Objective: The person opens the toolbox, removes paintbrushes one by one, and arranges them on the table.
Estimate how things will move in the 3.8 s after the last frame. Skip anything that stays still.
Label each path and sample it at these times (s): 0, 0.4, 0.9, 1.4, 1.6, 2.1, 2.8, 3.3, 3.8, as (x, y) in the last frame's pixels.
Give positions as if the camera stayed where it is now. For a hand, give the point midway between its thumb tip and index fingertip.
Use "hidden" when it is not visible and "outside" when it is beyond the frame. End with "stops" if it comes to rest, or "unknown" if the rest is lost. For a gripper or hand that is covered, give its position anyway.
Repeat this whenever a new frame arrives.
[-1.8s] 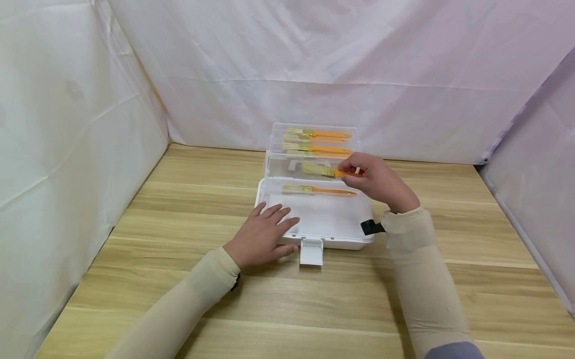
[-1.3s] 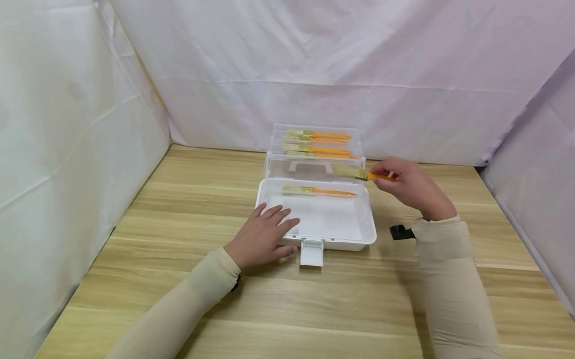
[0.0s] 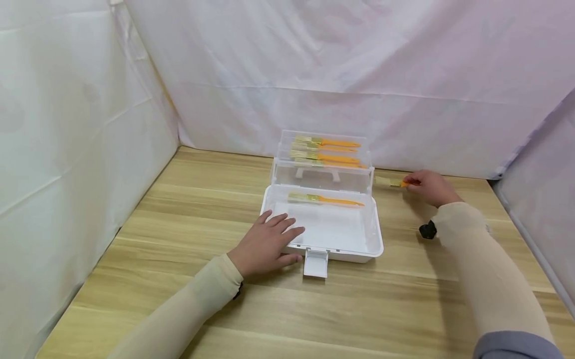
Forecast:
right hand: (408, 186) (403, 187) (405, 180) (392, 178) (378, 183) (348, 190) (332, 193) (330, 196) (331, 198)

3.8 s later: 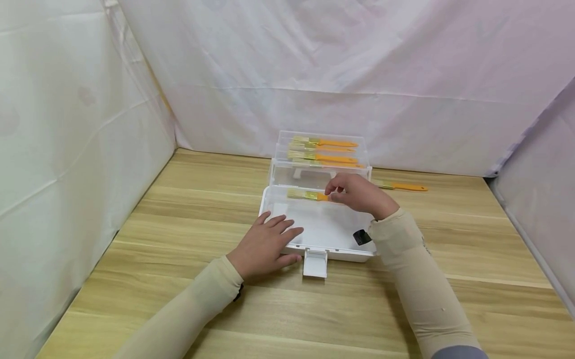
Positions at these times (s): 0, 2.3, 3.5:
orange-handled paintbrush: (324, 197) (327, 191) (345, 187)
right hand: (329, 198) (328, 194) (348, 190)

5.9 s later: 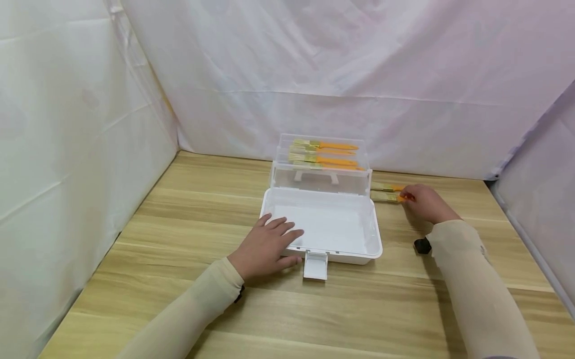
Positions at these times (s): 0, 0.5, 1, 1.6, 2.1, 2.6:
right hand: (405, 201) (404, 199) (395, 182) (377, 164) (347, 165) (335, 169)

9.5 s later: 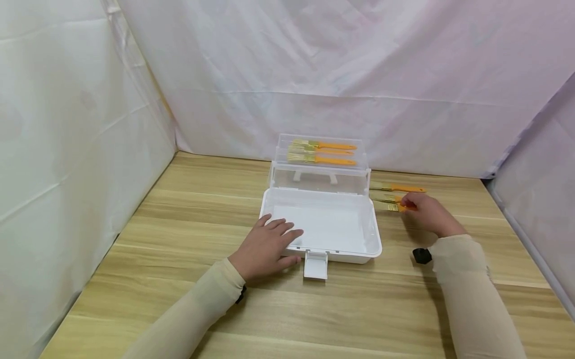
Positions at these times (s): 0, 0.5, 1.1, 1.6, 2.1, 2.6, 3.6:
right hand: (406, 211) (405, 212) (406, 211) (404, 199) (376, 169) (346, 160) unknown

